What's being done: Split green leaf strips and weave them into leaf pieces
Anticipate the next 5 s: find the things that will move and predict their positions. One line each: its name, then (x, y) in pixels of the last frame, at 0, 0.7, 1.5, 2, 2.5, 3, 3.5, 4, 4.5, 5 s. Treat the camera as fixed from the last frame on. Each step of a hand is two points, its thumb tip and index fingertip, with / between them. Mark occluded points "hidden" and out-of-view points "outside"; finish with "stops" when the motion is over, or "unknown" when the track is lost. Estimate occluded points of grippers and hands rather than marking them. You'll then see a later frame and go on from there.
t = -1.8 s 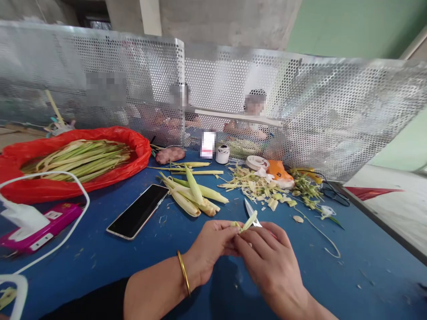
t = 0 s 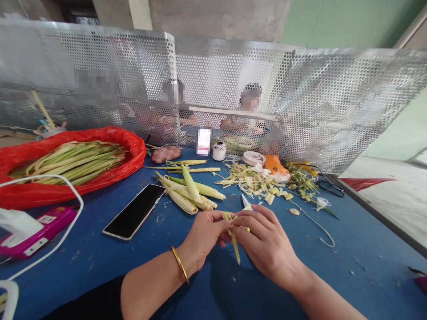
woven green leaf piece: (230, 224) (236, 227) (234, 212) (231, 209) (234, 214) (235, 220) (232, 219) (234, 221) stops
left hand: (239, 223)/(240, 223) (245, 234)/(246, 242) (237, 214)/(239, 217) (237, 216)/(234, 213) (238, 220)/(239, 220) (241, 224)/(240, 227) (237, 225)/(232, 220) (236, 227)/(234, 224) (235, 228)/(236, 224) (230, 229)/(235, 216)
right hand: (240, 232)/(231, 232) (244, 222)/(250, 231) (247, 217)/(248, 213) (242, 224)/(238, 232) (249, 212)/(246, 213) (243, 220)/(242, 223) (241, 221)/(236, 221) (242, 224)/(237, 226) (243, 224)/(239, 227) (240, 225)/(238, 230)

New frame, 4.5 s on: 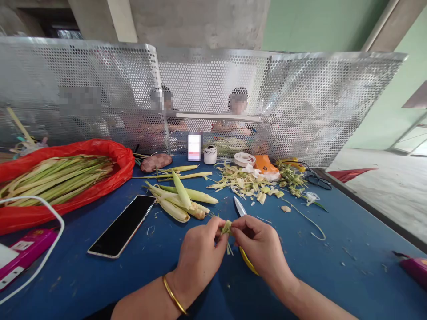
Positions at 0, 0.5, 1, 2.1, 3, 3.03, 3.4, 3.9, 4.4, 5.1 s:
woven green leaf piece: (226, 228) (225, 229) (226, 229) (241, 253) (215, 212) (215, 212) (225, 218) (227, 219) (224, 220) (225, 222)
left hand: (227, 233)/(228, 230) (222, 235)/(228, 221) (224, 233)/(228, 210) (244, 267)/(244, 275) (223, 217)/(224, 221) (224, 217)/(225, 221) (234, 225)/(235, 231) (230, 225)/(239, 232) (231, 226)/(236, 231) (231, 225)/(231, 214)
right hand: (235, 229)/(232, 232) (233, 230)/(230, 235) (233, 232)/(235, 220) (235, 219)/(237, 228) (223, 231)/(224, 246) (222, 233)/(223, 246) (222, 233)/(218, 238) (224, 231)/(220, 237) (224, 236)/(222, 248) (219, 238)/(223, 259)

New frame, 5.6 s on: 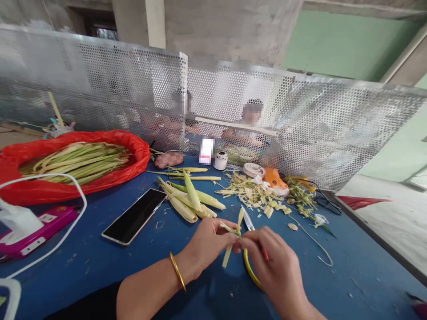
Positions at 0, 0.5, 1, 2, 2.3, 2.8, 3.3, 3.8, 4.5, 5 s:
woven green leaf piece: (237, 233) (242, 238) (243, 244) (250, 261) (247, 257) (233, 232) (233, 232) (237, 241) (244, 263) (239, 229)
left hand: (241, 238)/(245, 233) (247, 237)/(245, 248) (250, 246)/(246, 251) (257, 261)/(248, 281) (254, 252)/(248, 273) (248, 239)/(238, 240) (244, 230)/(234, 238) (250, 238)/(245, 251) (251, 257)/(239, 276) (243, 228)/(246, 236)
right hand: (240, 239)/(239, 243) (244, 228)/(244, 238) (243, 229)/(243, 240) (244, 234)/(248, 243) (247, 225)/(245, 232) (236, 241)/(242, 259) (240, 243)/(248, 266) (244, 228)/(246, 240) (239, 240)/(241, 252) (259, 235)/(253, 231)

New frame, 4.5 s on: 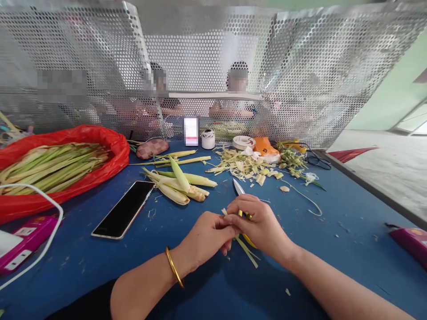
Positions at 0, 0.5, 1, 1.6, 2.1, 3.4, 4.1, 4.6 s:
woven green leaf piece: (235, 233) (226, 204) (224, 201) (218, 204) (225, 219) (223, 216) (214, 204) (216, 207)
left hand: (241, 226)/(231, 246) (230, 202)/(235, 209) (232, 207)/(236, 206) (224, 201)/(228, 203) (233, 223)/(225, 236) (226, 205)/(230, 221) (218, 196)/(222, 205) (222, 199)/(220, 208)
right hand: (228, 213)/(231, 224) (245, 205)/(239, 203) (221, 219)/(224, 238) (232, 221)/(235, 230) (225, 203)/(229, 215) (228, 194)/(230, 200) (224, 206)/(226, 219) (223, 201)/(225, 213)

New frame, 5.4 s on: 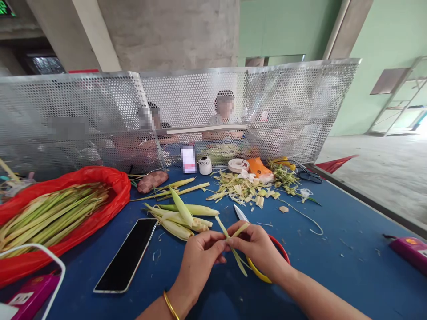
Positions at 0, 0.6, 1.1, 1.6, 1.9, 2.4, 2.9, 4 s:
woven green leaf piece: (230, 241) (225, 235) (221, 237) (233, 246) (233, 250) (230, 245) (227, 236) (231, 248)
left hand: (229, 239)/(230, 241) (222, 228)/(230, 236) (225, 233)/(230, 236) (234, 245)/(237, 245) (239, 252)/(239, 259) (234, 246)/(233, 256) (209, 220)/(207, 229) (236, 261)/(220, 270)
right hand: (226, 237)/(227, 238) (229, 238)/(232, 234) (237, 242)/(227, 222) (227, 241)/(232, 245) (229, 237)/(239, 248) (225, 238)/(231, 245) (246, 213)/(248, 202) (186, 222)/(190, 207)

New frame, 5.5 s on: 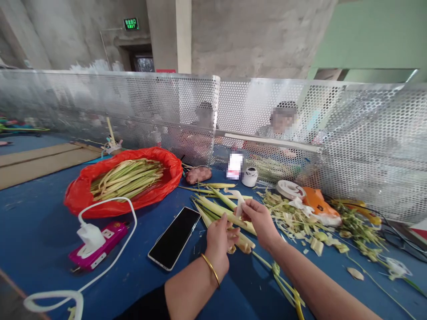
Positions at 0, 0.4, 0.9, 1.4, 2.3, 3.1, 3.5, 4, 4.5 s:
pale green corn ear in husk: (225, 214) (225, 207) (234, 204) (240, 211) (246, 212) (242, 214) (238, 217) (233, 211) (228, 208)
left hand: (227, 213)/(227, 219) (239, 215)/(235, 214) (247, 215)/(245, 214) (241, 213)/(243, 217) (246, 214)/(250, 219) (250, 220)/(247, 219) (248, 218)/(246, 225) (235, 218)/(233, 223) (227, 215)/(228, 218)
right hand: (240, 201)/(241, 211) (239, 212)/(238, 209) (239, 207)/(244, 216) (245, 209)/(248, 217) (245, 207)/(250, 213) (261, 215)/(264, 225) (260, 210)/(261, 223) (256, 227)/(258, 243) (232, 275)/(232, 289)

